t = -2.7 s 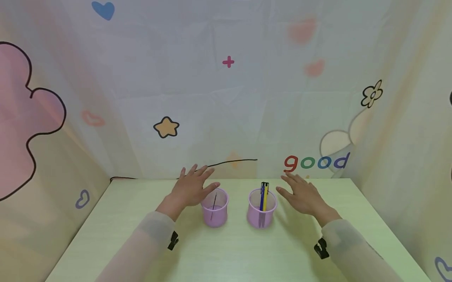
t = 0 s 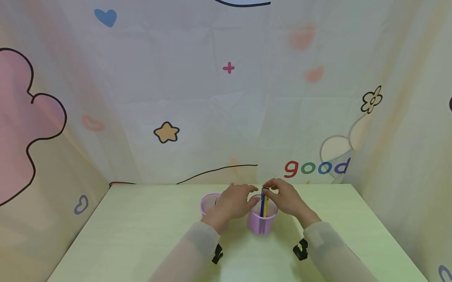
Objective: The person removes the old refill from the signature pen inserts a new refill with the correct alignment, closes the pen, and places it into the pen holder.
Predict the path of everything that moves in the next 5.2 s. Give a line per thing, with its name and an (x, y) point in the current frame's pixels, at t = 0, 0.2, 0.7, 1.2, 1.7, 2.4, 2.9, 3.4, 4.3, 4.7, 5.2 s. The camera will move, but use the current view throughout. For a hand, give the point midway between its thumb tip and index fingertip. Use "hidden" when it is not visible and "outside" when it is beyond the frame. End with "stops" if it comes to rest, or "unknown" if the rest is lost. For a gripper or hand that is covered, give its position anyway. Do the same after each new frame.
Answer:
blue pen with black grip: (262, 208) (262, 208) (262, 208) (262, 208) (261, 206) (261, 204) (260, 202) (260, 201) (262, 198) (263, 196) (262, 194)
right hand: (263, 186) (263, 186) (262, 186) (263, 185) (263, 183) (262, 179) (262, 179) (262, 179) (262, 177) stops

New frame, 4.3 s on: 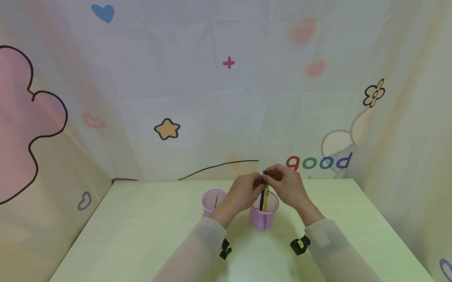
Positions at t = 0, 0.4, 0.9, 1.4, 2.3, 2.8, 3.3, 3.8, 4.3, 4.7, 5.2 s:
left hand: (265, 182) (266, 181) (265, 179) (264, 177) (263, 176) (261, 177) (259, 180) (259, 182) (259, 185) (258, 187) (257, 190)
right hand: (263, 173) (264, 171) (263, 169) (262, 168) (260, 167) (257, 169) (255, 171) (254, 174) (254, 177) (253, 179) (252, 182)

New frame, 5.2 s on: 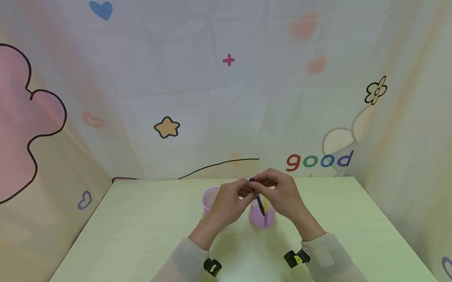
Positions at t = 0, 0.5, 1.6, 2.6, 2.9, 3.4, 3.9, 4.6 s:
blue pen with black grip: (258, 197) (257, 202) (254, 200) (253, 202) (252, 202) (250, 205) (247, 206) (245, 209)
left hand: (258, 189) (256, 192) (253, 193) (253, 196) (251, 196) (247, 198) (242, 201) (239, 206)
right hand: (252, 181) (251, 186) (256, 198) (256, 208) stops

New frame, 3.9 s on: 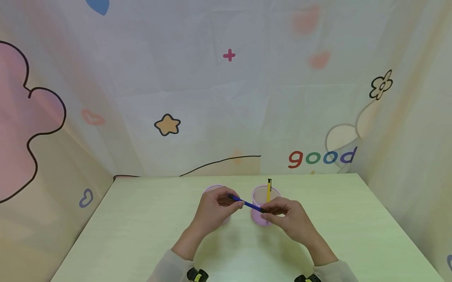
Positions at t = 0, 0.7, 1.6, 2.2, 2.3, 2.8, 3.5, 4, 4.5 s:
left hand: (243, 199) (240, 204) (236, 205) stops

